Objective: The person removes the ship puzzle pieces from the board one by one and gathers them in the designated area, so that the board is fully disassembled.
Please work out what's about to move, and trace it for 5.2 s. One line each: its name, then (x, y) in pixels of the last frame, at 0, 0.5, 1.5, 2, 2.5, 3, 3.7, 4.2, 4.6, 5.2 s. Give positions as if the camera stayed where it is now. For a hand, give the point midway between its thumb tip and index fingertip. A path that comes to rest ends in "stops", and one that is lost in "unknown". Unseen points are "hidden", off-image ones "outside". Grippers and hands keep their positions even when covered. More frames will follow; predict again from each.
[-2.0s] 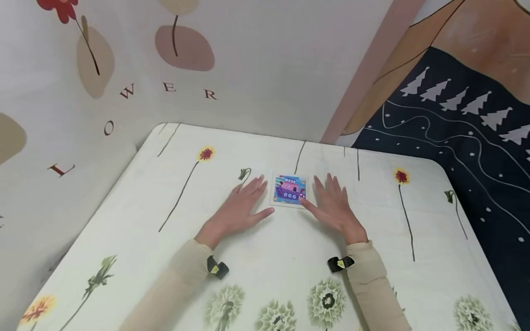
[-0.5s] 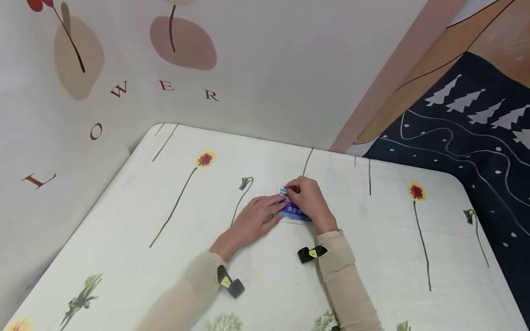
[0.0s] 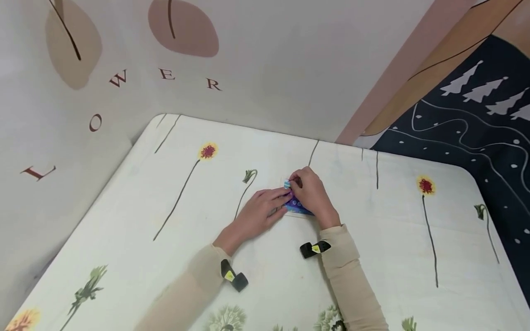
teal and white corner puzzle piece: (287, 185) (287, 184) (288, 184) (288, 184) (289, 185) (291, 183) (308, 187) (333, 199) (338, 199) (337, 201)
right hand: (283, 183) (284, 181) (284, 180) (284, 180) (286, 180) (287, 179) (304, 181) (328, 193) (333, 195) (334, 196)

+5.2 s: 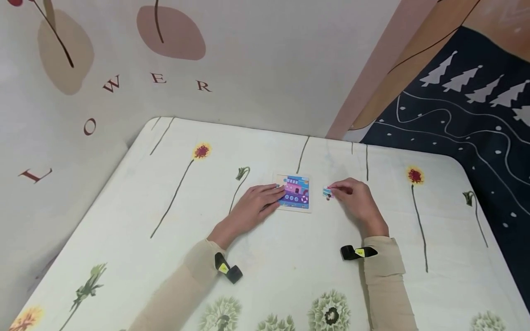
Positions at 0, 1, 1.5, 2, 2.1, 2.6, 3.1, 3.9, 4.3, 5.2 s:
blue puzzle piece with cabin windows: (293, 181) (293, 181) (293, 181) (288, 181) (288, 180) (289, 181) (294, 179) (292, 178) (292, 178) (338, 188)
right hand: (325, 189) (321, 177) (287, 177) (280, 178) (281, 179) (279, 182) (280, 181) (285, 178) (287, 177) (338, 184)

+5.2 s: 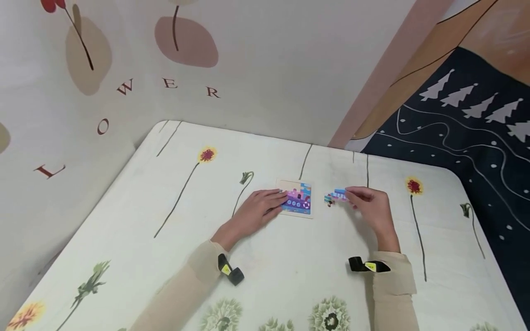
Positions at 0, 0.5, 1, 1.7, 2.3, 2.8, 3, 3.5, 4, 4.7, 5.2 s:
blue puzzle piece with cabin windows: (340, 195) (353, 204) stops
right hand: (340, 191) (354, 201) (353, 201) (354, 201) (355, 200) (331, 188) (310, 188) (294, 190) (296, 192) (295, 192) (297, 186)

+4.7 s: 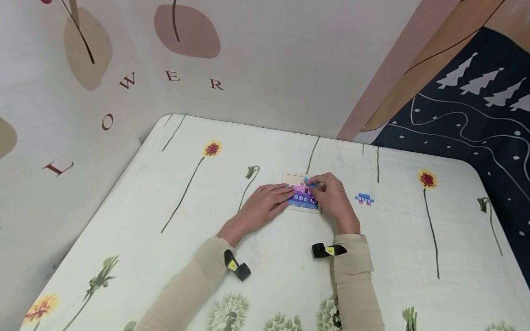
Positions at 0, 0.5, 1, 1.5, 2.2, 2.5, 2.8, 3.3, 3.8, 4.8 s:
sky-blue corner puzzle piece: (311, 182) (312, 182) (317, 182) (357, 192) (390, 203) stops
right hand: (302, 186) (304, 181) (313, 177) (355, 187) (388, 200) (387, 200) (386, 200) (386, 200) (370, 184) (281, 187)

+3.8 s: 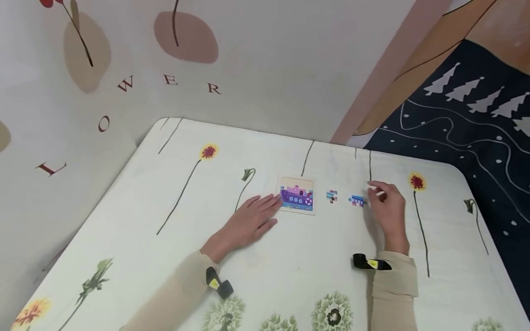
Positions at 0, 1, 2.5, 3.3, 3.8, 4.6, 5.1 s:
purple edge puzzle piece: (285, 192) (286, 191) (287, 192) (295, 190) (326, 211) (332, 213) (332, 213)
right hand: (363, 186) (277, 190) (279, 189) (290, 185) (323, 208) (329, 211) (328, 211)

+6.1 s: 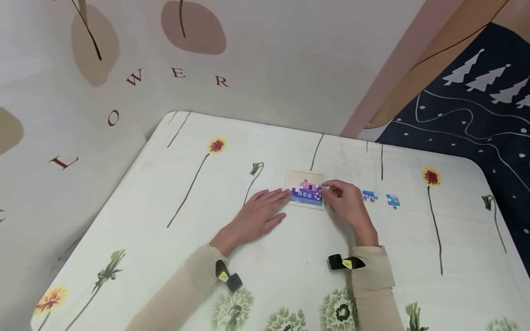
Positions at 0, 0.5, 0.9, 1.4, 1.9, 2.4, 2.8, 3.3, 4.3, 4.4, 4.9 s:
pink center puzzle piece: (307, 186) (306, 184) (306, 186) (306, 184) (307, 183) (306, 184) (307, 183) (316, 185) (368, 211) stops
right hand: (315, 189) (297, 183) (296, 185) (296, 184) (298, 183) (300, 184) (301, 183) (311, 183) (366, 208) stops

